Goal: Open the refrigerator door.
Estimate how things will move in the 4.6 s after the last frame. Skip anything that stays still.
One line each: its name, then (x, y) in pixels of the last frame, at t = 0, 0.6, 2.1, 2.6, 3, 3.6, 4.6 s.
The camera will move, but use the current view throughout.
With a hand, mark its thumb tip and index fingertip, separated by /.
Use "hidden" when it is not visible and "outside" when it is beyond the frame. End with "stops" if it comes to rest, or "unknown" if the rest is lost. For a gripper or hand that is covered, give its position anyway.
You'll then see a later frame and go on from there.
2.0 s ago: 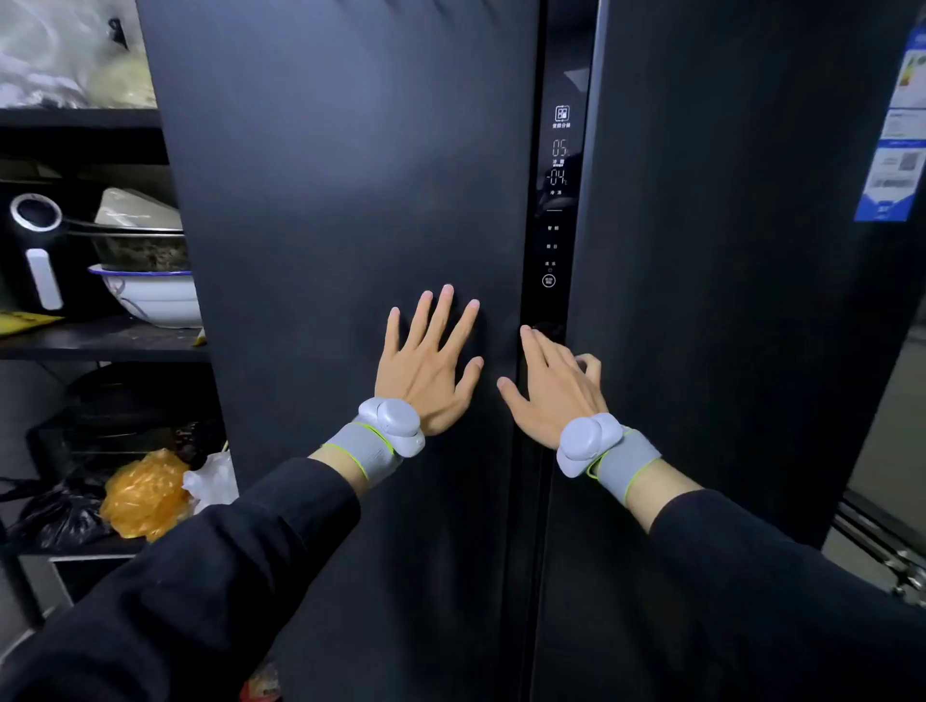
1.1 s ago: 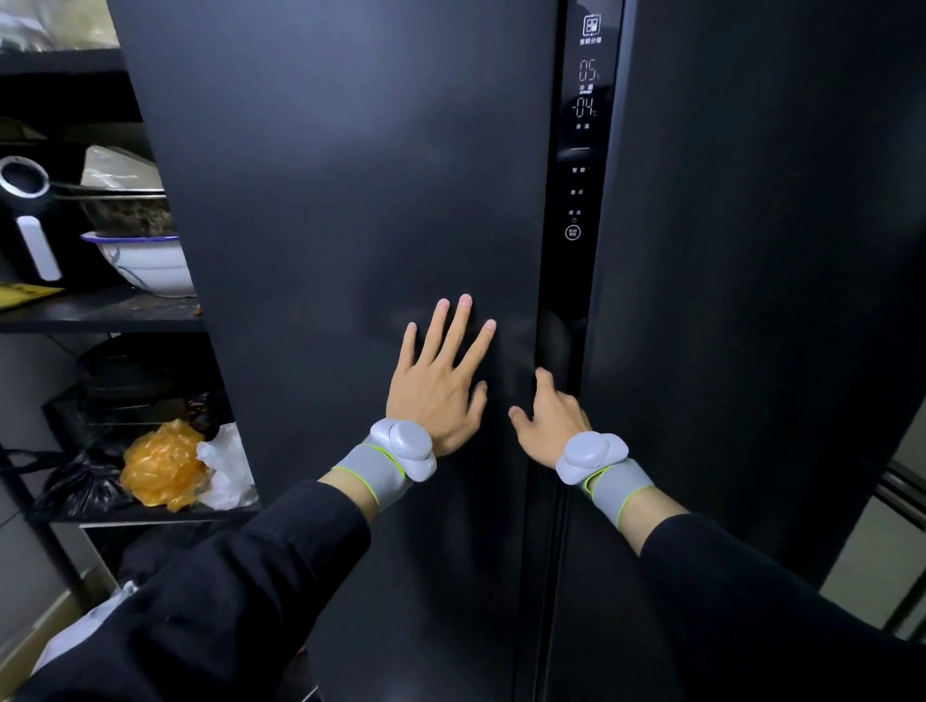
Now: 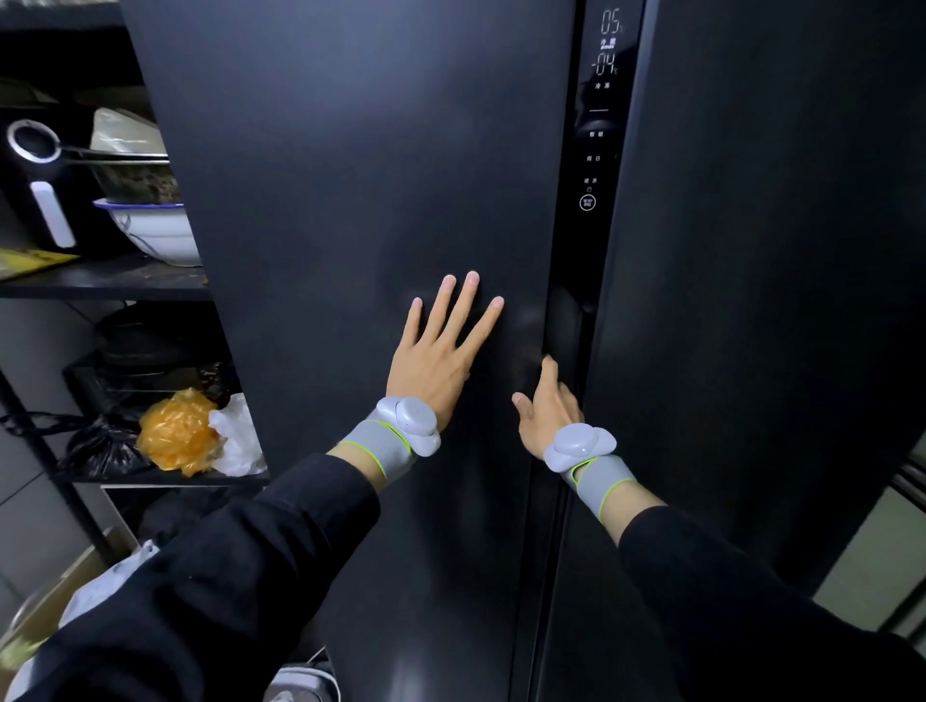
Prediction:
black refrigerator door: (379, 290) (372, 368) (335, 589) (190, 650) (34, 640) (0, 614) (141, 453)
left hand: (452, 370)/(490, 299) (479, 390)/(474, 303) (367, 496)/(254, 377) (175, 577)/(110, 461) outside outside (175, 506)/(76, 370)
right hand: (521, 395)/(548, 358) (506, 416)/(550, 367) (439, 477)/(453, 478) (273, 568)/(328, 552) (102, 641)/(182, 599) outside/(29, 646) (262, 584)/(291, 580)

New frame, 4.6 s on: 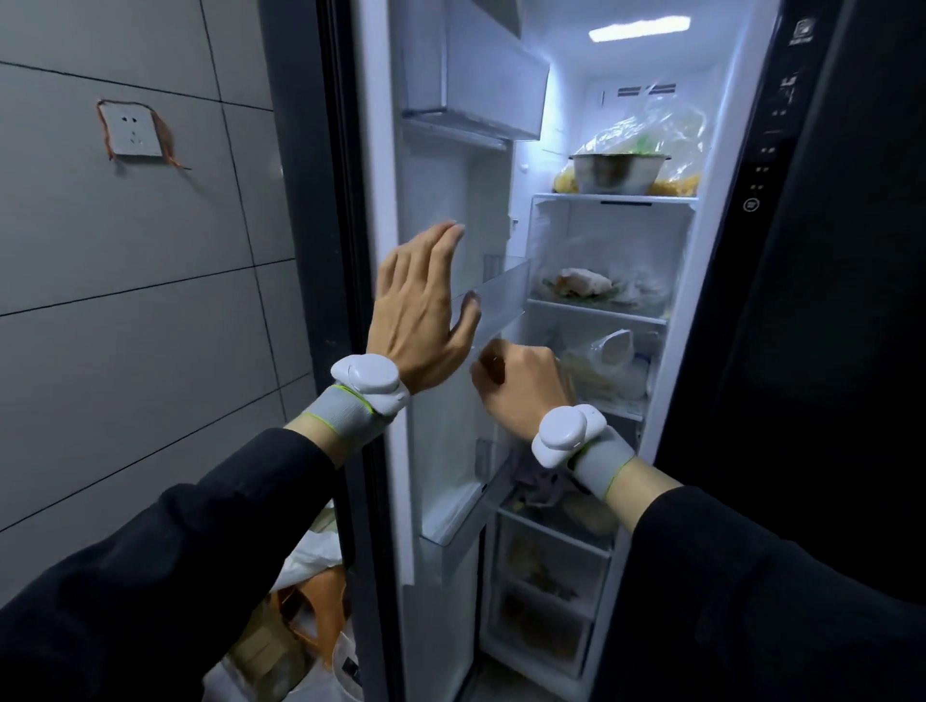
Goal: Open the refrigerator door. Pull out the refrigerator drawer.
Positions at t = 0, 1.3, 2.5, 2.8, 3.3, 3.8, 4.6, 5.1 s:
left hand: (468, 293)/(453, 230) (589, 353)/(586, 321) (575, 457)/(568, 435) (565, 486)/(561, 465) (554, 524)/(553, 499) (546, 548)/(543, 528) (537, 534)/(540, 548) (529, 534)/(531, 533)
right hand: (478, 364)/(488, 373) (601, 379)/(617, 344) (596, 476)/(599, 447) (589, 502)/(590, 474) (577, 542)/(575, 514) (570, 560)/(569, 537) (561, 556)/(555, 564) (573, 551)/(570, 554)

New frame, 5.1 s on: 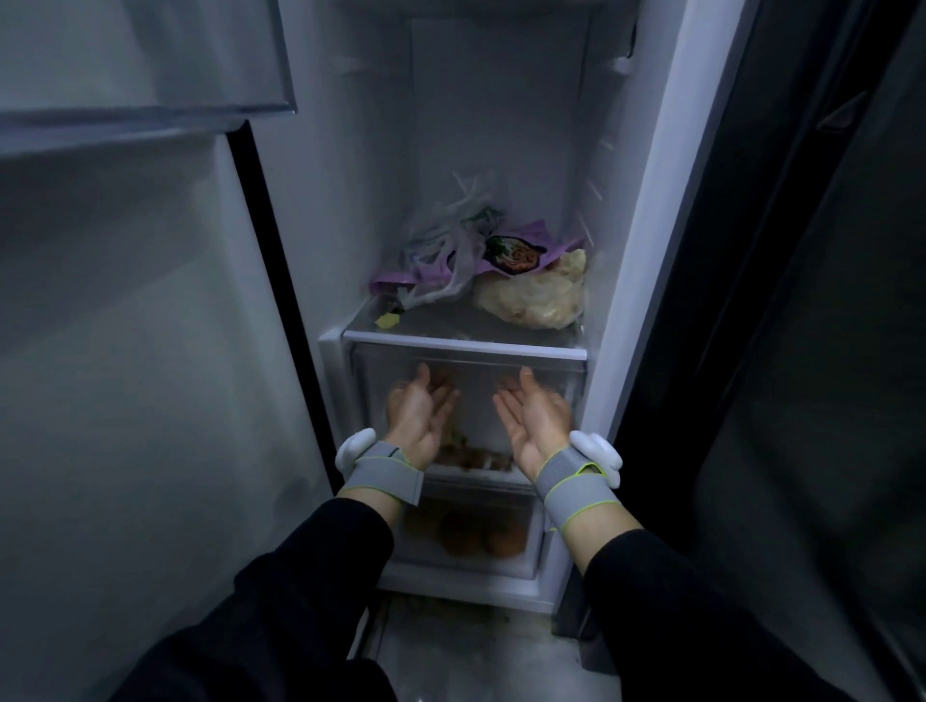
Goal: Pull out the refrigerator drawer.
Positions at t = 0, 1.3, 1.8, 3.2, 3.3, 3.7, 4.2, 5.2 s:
clear plastic refrigerator drawer: (469, 415) (466, 428) (465, 435) (461, 456) (461, 457) (458, 465) (458, 476) (457, 497)
left hand: (425, 367)/(429, 370) (413, 391)/(421, 395) (412, 403)/(419, 408) (404, 437)/(410, 445) (403, 437)/(410, 447) (396, 452)/(406, 460) (393, 466)/(405, 474) (385, 498)/(397, 503)
right hand: (519, 370)/(513, 377) (520, 391)/(516, 396) (524, 401)/(519, 408) (528, 438)/(522, 444) (528, 439)/(521, 444) (529, 457)/(522, 464) (530, 470)/(523, 477) (535, 502)/(526, 510)

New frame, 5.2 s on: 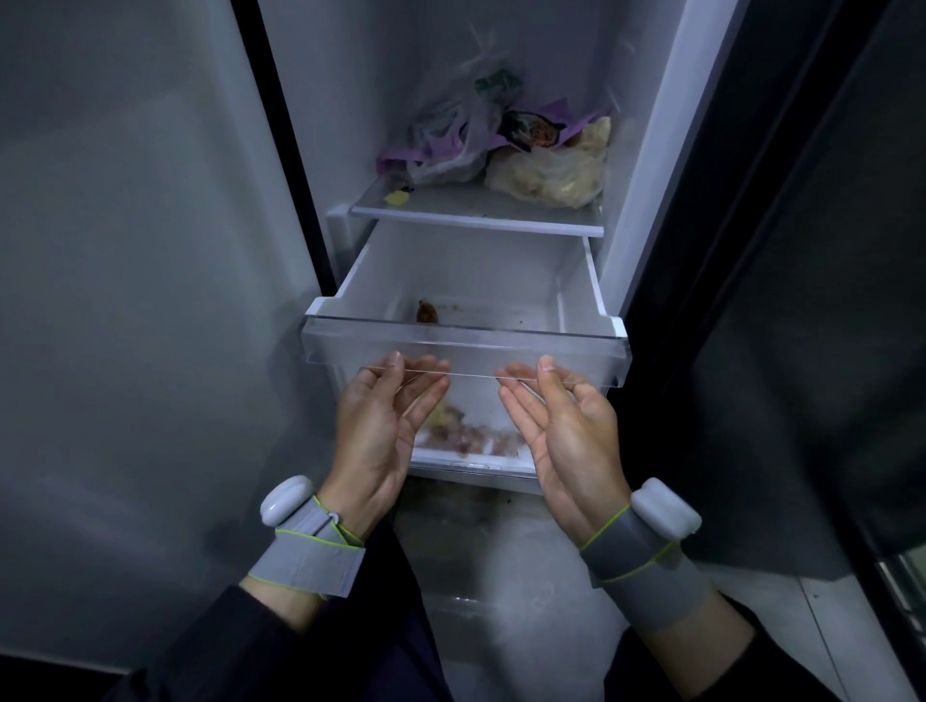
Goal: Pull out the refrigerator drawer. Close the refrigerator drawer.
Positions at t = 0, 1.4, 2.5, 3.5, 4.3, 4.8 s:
clear plastic refrigerator drawer: (467, 358) (446, 376) (446, 374) stops
left hand: (397, 357)/(409, 361) (372, 382)/(383, 385) (400, 397)/(411, 408) (424, 302)/(432, 339) (441, 303)/(427, 303) (440, 314)/(414, 262)
right hand: (543, 360)/(534, 367) (522, 394)/(510, 400) (507, 396)/(481, 417) (476, 330)/(466, 367) (477, 335)/(489, 335) (473, 332)/(490, 305)

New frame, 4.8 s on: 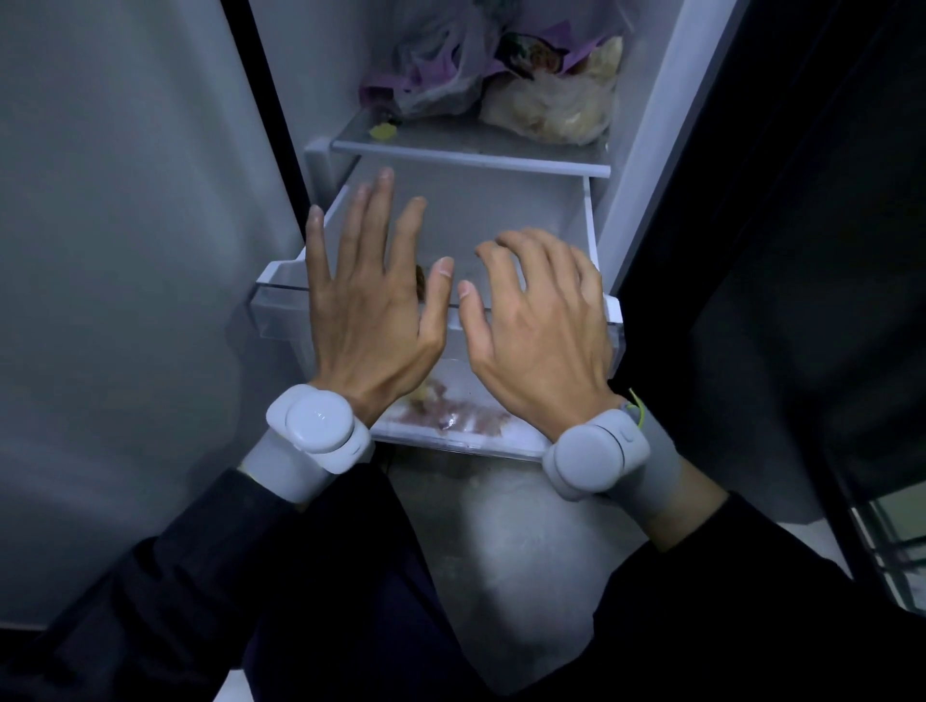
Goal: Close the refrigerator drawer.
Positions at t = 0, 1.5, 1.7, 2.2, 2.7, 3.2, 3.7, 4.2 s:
clear plastic refrigerator drawer: (446, 318) (464, 294) (466, 289) (471, 283) (471, 274) (471, 264) (472, 262) (475, 256)
left hand: (437, 260)/(407, 201) (459, 222)/(435, 162) (462, 215)/(438, 160) (465, 206)/(442, 156) (468, 190)/(446, 149) (465, 216)/(454, 176) (464, 217)/(453, 202) (461, 205)/(458, 193)
right hand: (473, 279)/(491, 251) (499, 232)/(514, 199) (501, 226)/(515, 196) (505, 216)/(518, 189) (507, 201)/(520, 177) (494, 201)/(507, 171) (515, 220)/(513, 208) (534, 223)/(521, 199)

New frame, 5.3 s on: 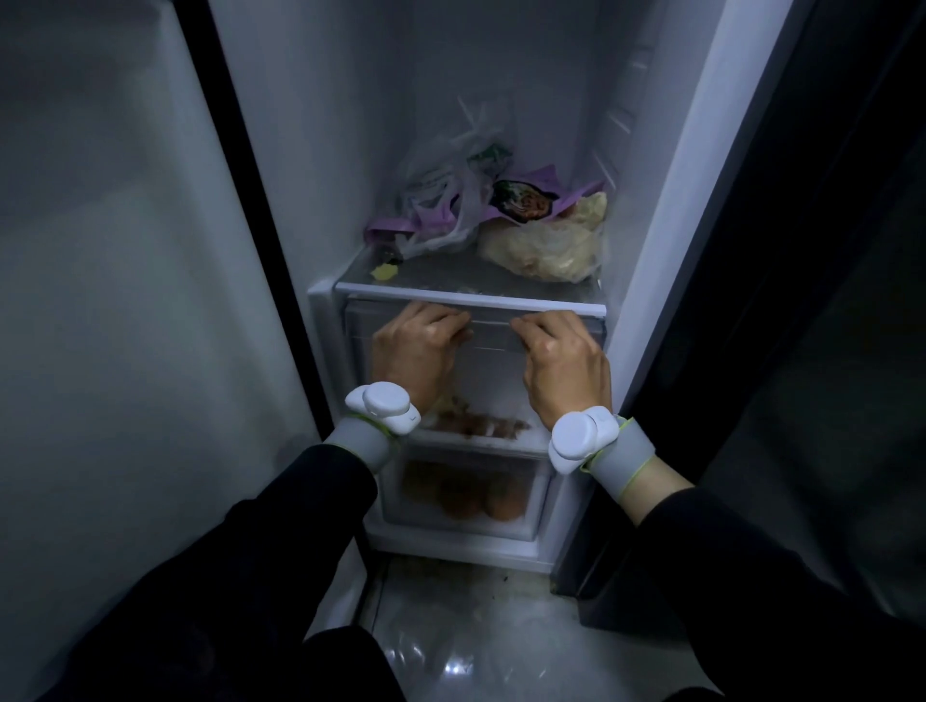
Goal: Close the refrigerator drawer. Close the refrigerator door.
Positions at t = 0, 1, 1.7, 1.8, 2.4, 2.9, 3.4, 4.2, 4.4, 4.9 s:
left hand: (462, 331)/(464, 322) (459, 353)/(463, 318) (478, 331)/(467, 276) (479, 331)/(466, 273) (479, 294)/(462, 248) (482, 290)/(460, 248) (514, 156)/(481, 134) outside outside unknown
right hand: (541, 355)/(518, 327) (534, 366)/(520, 340) (522, 342)/(522, 292) (518, 342)/(520, 289) (516, 320)/(517, 266) (527, 299)/(523, 253) (572, 171)/(557, 126) outside outside unknown

